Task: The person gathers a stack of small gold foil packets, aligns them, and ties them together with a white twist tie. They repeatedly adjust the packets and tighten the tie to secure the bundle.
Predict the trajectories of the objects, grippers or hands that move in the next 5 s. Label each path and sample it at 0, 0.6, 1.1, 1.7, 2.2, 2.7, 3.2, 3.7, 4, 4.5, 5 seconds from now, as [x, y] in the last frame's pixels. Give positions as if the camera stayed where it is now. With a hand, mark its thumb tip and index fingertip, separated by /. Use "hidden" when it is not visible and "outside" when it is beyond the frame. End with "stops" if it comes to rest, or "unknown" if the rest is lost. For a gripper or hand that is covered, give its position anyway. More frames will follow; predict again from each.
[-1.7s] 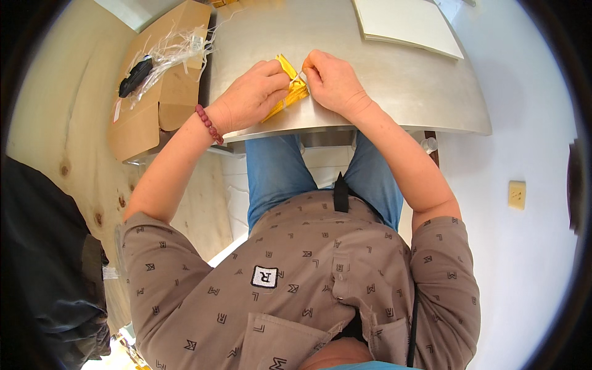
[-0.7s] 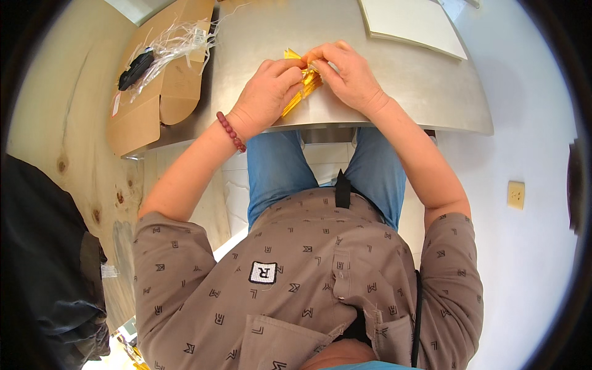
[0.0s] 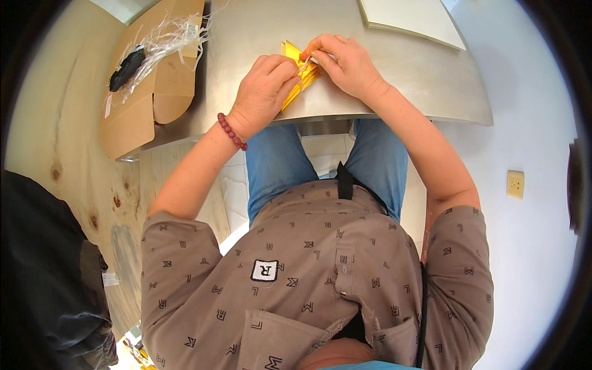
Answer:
tied bundle of gold foil packets: [296, 74] [296, 73] [290, 81] [289, 80] [291, 81] [291, 80] [289, 81] [286, 81] [289, 80] [293, 78] [294, 77]
left hand: [295, 79]/[294, 74] [296, 79]/[295, 74] [299, 59]/[295, 61] [296, 54]/[295, 59] [303, 61]/[296, 59] [301, 59]/[299, 60] [299, 58]/[296, 61] [301, 57]/[298, 57] [302, 61]/[297, 59] [298, 64]/[294, 60] [299, 58]/[300, 55]
right hand: [314, 53]/[310, 51] [319, 53]/[318, 53] [317, 52]/[316, 53] [314, 51]/[314, 52] [313, 56]/[310, 57] [316, 45]/[306, 39] [312, 53]/[311, 53] [316, 64]/[316, 65] [310, 53]/[306, 50] [311, 58]/[304, 49] [304, 54]/[294, 51]

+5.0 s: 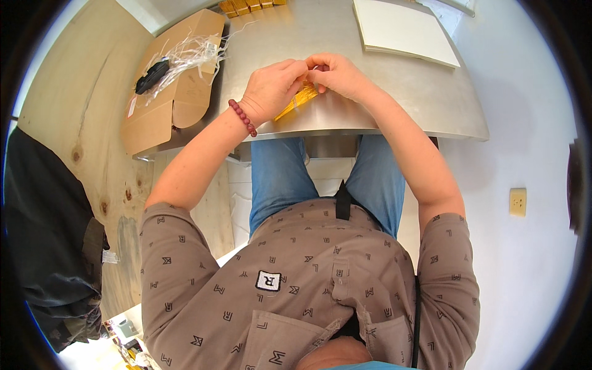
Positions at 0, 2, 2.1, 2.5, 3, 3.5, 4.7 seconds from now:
tied bundle of gold foil packets: [297, 96] [298, 91] [298, 91] [297, 91] [297, 91] [298, 91] [284, 95]
left hand: [301, 79]/[302, 76] [294, 91]/[296, 88] [294, 91]/[296, 89] [296, 91]/[297, 87] [299, 89]/[299, 85] [297, 89]/[297, 86] [267, 107]/[255, 114]
right hand: [306, 75]/[299, 74] [310, 82]/[307, 79] [311, 82]/[307, 79] [311, 83]/[307, 78] [312, 82]/[308, 77] [310, 83]/[312, 77] [306, 82]/[306, 74]

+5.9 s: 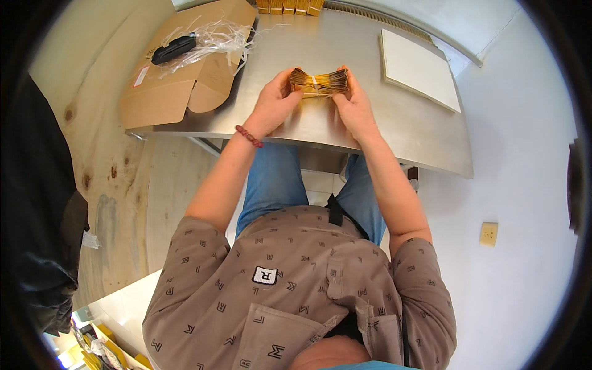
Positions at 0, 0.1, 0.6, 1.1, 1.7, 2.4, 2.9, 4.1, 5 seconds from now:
tied bundle of gold foil packets: [318, 84] [318, 84] [331, 62] [338, 112] [362, 114] [331, 65] [334, 67] [350, 66] [331, 73]
left hand: [305, 90]/[298, 67] [300, 93]/[300, 74] [337, 95]/[321, 45] [348, 137]/[349, 110] [366, 132]/[367, 115] [332, 58]/[339, 50] [313, 74]/[316, 59] [295, 104]/[296, 97] [304, 83]/[303, 61]
right hand: [332, 92]/[340, 68] [334, 91]/[336, 68] [349, 69]/[328, 65] [344, 120]/[350, 77] [357, 101]/[354, 83] [364, 88]/[330, 94] [368, 77]/[369, 64] [340, 84]/[352, 73] [341, 89]/[345, 70]

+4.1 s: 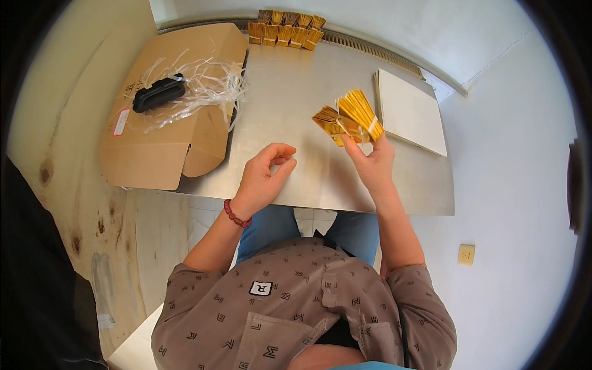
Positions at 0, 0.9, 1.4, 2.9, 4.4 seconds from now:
tied bundle of gold foil packets: [350, 120] [329, 126] [323, 116] [326, 114] [318, 110]
left hand: [293, 162]/[292, 152] [302, 139]/[301, 113] [318, 108]/[300, 106] [330, 114]/[312, 111] [312, 98]/[301, 89]
right hand: [339, 140]/[350, 127] [337, 141]/[341, 118] [329, 112]/[334, 109] [338, 102]/[336, 100] [322, 109]/[338, 99]

